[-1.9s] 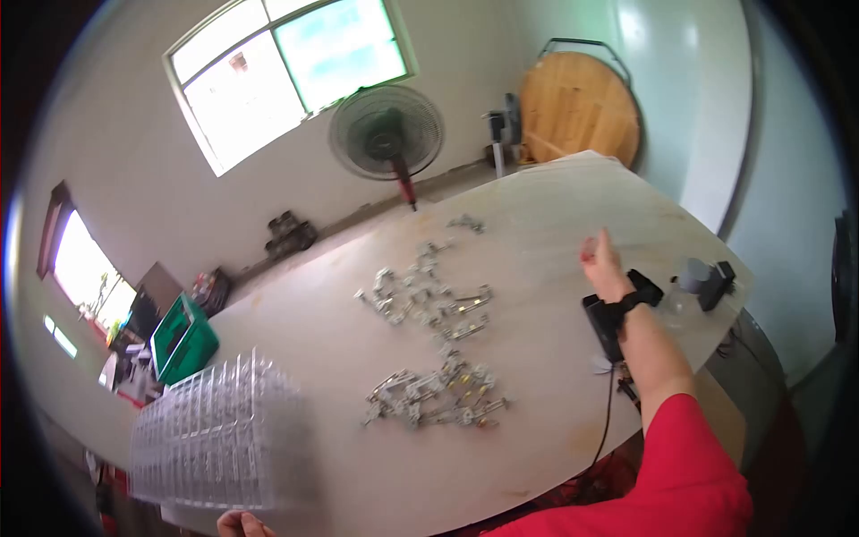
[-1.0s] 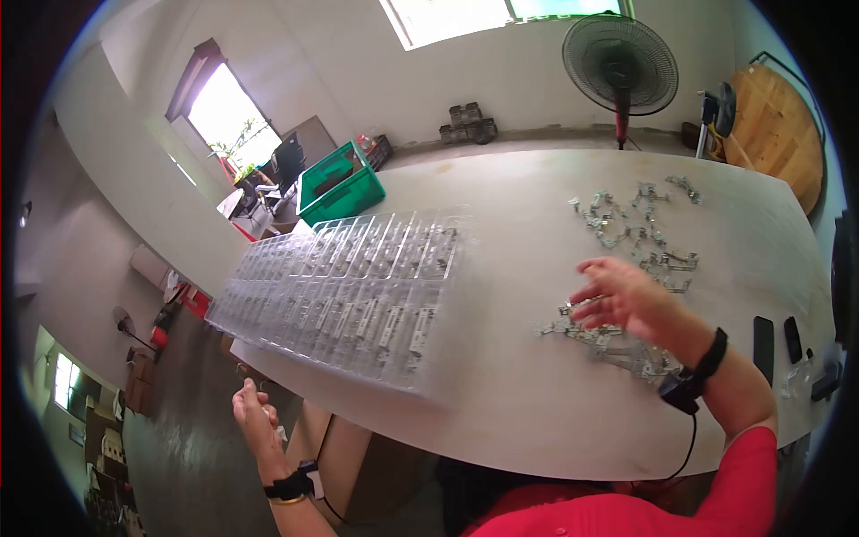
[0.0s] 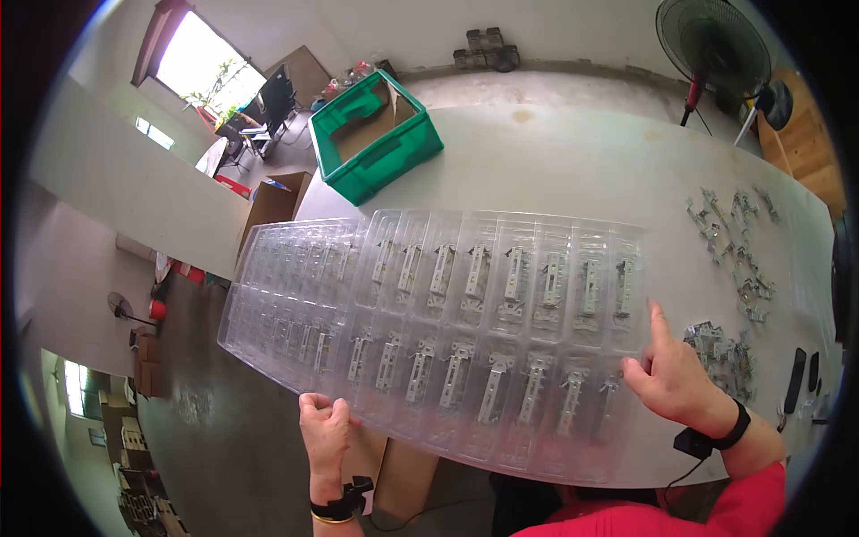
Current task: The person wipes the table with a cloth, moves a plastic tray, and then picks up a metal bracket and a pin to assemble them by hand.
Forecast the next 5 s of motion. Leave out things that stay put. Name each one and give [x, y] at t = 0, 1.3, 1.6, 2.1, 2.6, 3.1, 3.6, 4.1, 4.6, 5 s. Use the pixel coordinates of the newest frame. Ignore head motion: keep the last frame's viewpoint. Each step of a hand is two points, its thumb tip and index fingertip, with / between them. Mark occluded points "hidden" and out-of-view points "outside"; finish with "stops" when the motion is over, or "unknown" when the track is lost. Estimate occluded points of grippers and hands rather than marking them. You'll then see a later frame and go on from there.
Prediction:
left hand: [341, 400]/[329, 401] [211, 382]/[210, 372] [213, 366]/[214, 357] [219, 349]/[218, 347] [251, 392]/[256, 396] [508, 513]/[505, 519] [602, 473]/[603, 470] [605, 449]/[607, 452] [619, 449]/[615, 450] [622, 448]/[618, 448]
right hand: [630, 367]/[659, 305] [375, 341]/[420, 280] [343, 330]/[386, 280] [334, 332]/[374, 280] [528, 372]/[526, 335] [697, 458]/[702, 468] [709, 476]/[721, 477] [711, 476]/[722, 472] [726, 479]/[735, 476] [724, 476]/[734, 473]

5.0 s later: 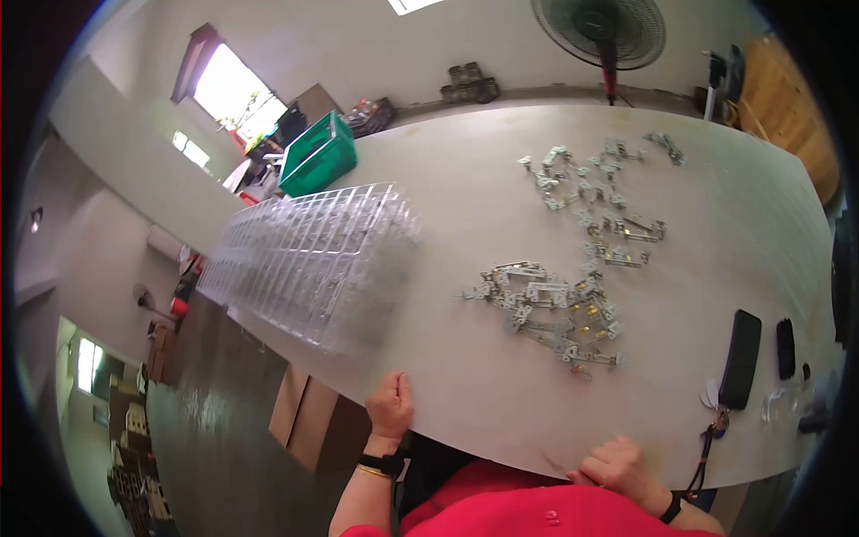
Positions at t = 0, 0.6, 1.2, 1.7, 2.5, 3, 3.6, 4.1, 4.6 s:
small white cloth: hidden hidden [470, 403] [521, 357] [538, 429] [531, 442] [537, 439] [533, 423] [535, 416]
left hand: [404, 376]/[404, 377] [553, 414]/[558, 367] [394, 404]/[405, 365] [213, 305]/[217, 309] [223, 292]/[230, 296] [225, 295]/[231, 297] [226, 297]/[232, 296] [226, 294]/[233, 294] [213, 291]/[216, 288]
right hand: [577, 475]/[597, 477] [549, 454]/[560, 417] [475, 406]/[481, 393] [539, 348]/[546, 340] [529, 407]/[548, 411] [529, 414]/[543, 416] [534, 416]/[546, 417] [535, 396]/[544, 400] [540, 380]/[546, 382]

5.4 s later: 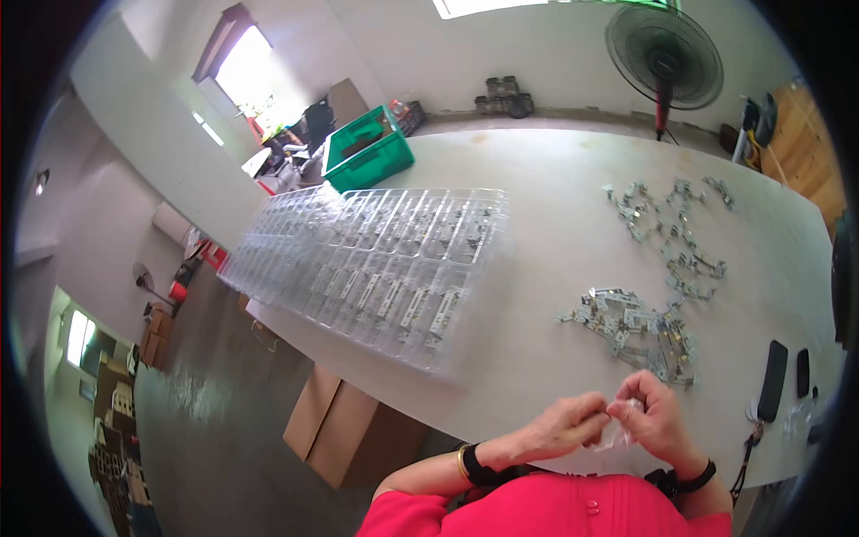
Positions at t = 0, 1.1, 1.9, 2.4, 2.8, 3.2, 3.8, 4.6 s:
small white cloth: [616, 430] [708, 521] hidden hidden [723, 482] [708, 519] [608, 503] [533, 477]
thin metal pin: [617, 472] [617, 472] [617, 472] [617, 472] [617, 472] [617, 472] [579, 474] [524, 471]
left hand: [604, 417]/[604, 418] [571, 411]/[573, 414] [571, 410]/[574, 412] [568, 413]/[572, 414] [565, 412]/[568, 415] [566, 412]/[569, 414] [583, 416]/[591, 431] [529, 477]/[530, 488]
right hand: [618, 402]/[625, 401] [689, 536]/[689, 519] [728, 491]/[735, 487] [698, 507]/[691, 465] [697, 524]/[709, 465] outside/[684, 526] [604, 431]/[603, 408] [608, 467]/[607, 460]

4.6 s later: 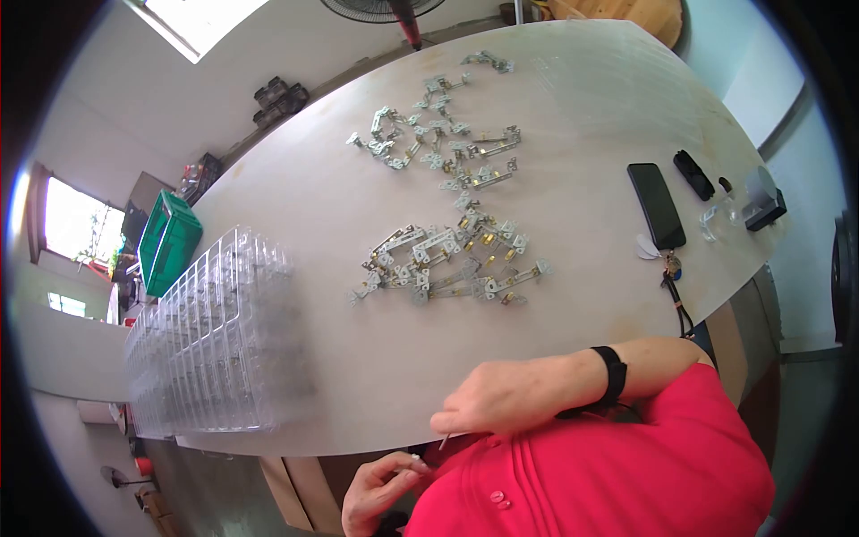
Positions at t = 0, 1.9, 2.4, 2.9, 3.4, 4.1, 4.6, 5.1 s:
empty clear plastic tray: [611, 87] [611, 87] [611, 87] [623, 88] [621, 78] [550, 127] [529, 110] [216, 249]
thin metal pin: [444, 439] [485, 322] [635, 191] [682, 141] [702, 119] [705, 149] [705, 185] [613, 247]
left hand: [411, 466]/[424, 473] [424, 477]/[414, 472] [459, 402]/[458, 414] [461, 377]/[457, 385] [451, 358]/[453, 365] [478, 190]/[509, 195] [479, 215]/[470, 183] [220, 429]/[206, 386]
right hand: [473, 426]/[464, 421] [483, 345]/[471, 347] [648, 110]/[647, 113] [665, 118]/[662, 123] [686, 116]/[682, 121] [694, 189]/[682, 187] [703, 201]/[688, 189] [626, 233]/[612, 243]

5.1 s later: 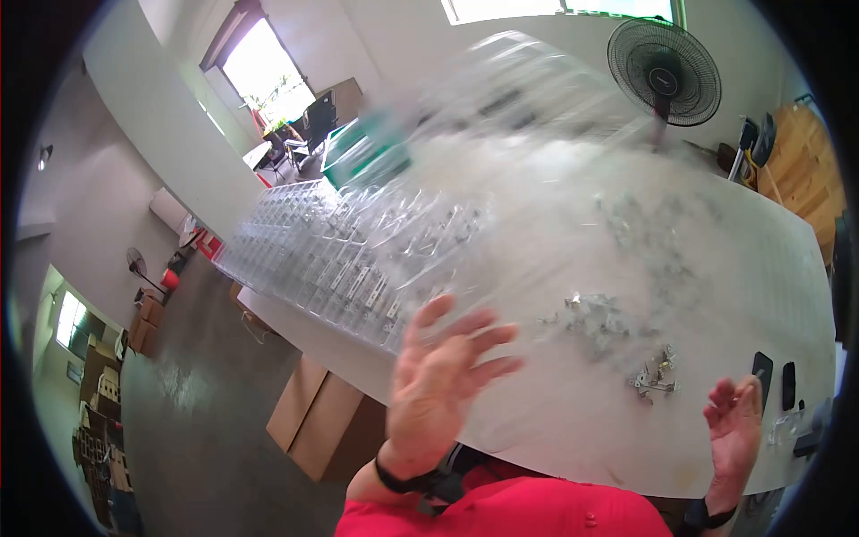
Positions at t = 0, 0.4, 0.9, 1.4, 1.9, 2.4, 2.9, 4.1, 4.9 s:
empty clear plastic tray: [530, 208] [388, 267] [404, 248] [388, 251] [376, 256] [408, 243] stops
thin metal pin: [730, 395] [650, 391] [647, 392] [629, 386] [615, 391] [648, 386] [679, 380] hidden [660, 391]
slotted metal bracket: hidden hidden hidden hidden hidden hidden [622, 358] [628, 371] [626, 377]
left hand: [456, 342]/[451, 297] [345, 341]/[347, 329] [336, 322]/[351, 325] [339, 336]/[347, 342] [339, 333]/[350, 341] [352, 354]/[356, 355] [572, 357]/[558, 328] [613, 378]/[623, 360] [623, 374]/[624, 365]
right hand: [752, 385]/[742, 388] [652, 395]/[646, 406] [651, 397]/[643, 402] [627, 396]/[622, 402] [614, 400]/[612, 405] [620, 402]/[618, 408] [674, 389]/[671, 389] [635, 412]/[638, 405] [660, 401]/[658, 398]

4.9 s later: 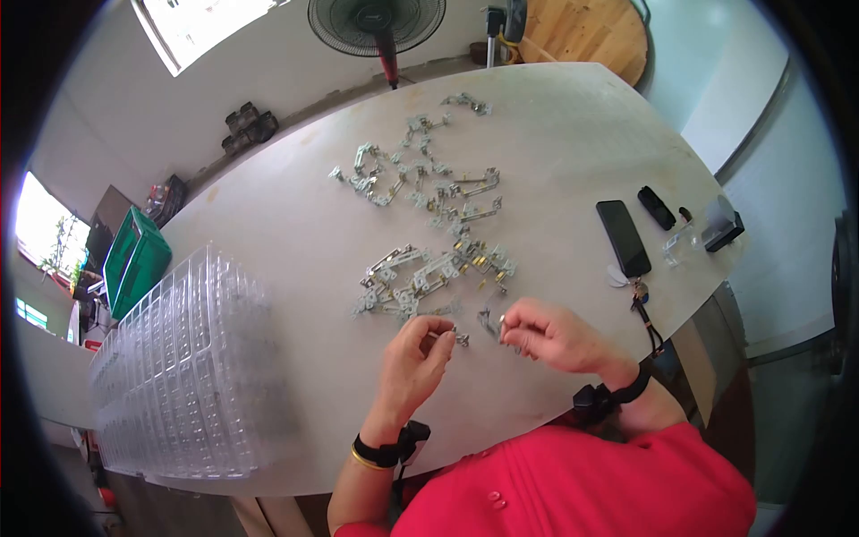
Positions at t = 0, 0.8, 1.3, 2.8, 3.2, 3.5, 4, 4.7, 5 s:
thin metal pin: [502, 328] [492, 299] [485, 280] [526, 265] [523, 270] [527, 270] [527, 279] stops
slotted metal bracket: [491, 325] [456, 320] [468, 291] [482, 289] [488, 298] [487, 299] [486, 301] [490, 297] [492, 298]
slotted metal bracket: [456, 337] [444, 325] [461, 322] [467, 322] [474, 324] [475, 323] [477, 324] [427, 345] hidden
left hand: [450, 337]/[447, 326] [439, 301]/[441, 293] [454, 314]/[454, 291] [456, 310]/[453, 305] [462, 320]/[469, 312] [454, 327]/[465, 309] [456, 328]/[469, 310] [477, 336]/[487, 317] [486, 334]/[485, 315]
right hand: [509, 338]/[507, 334] [472, 351]/[467, 340] [484, 294]/[477, 291] [520, 273]/[513, 274] [518, 279]/[511, 279] [519, 280]/[513, 282] [522, 288]/[515, 291] [526, 289]/[524, 286] [523, 290]/[522, 288]

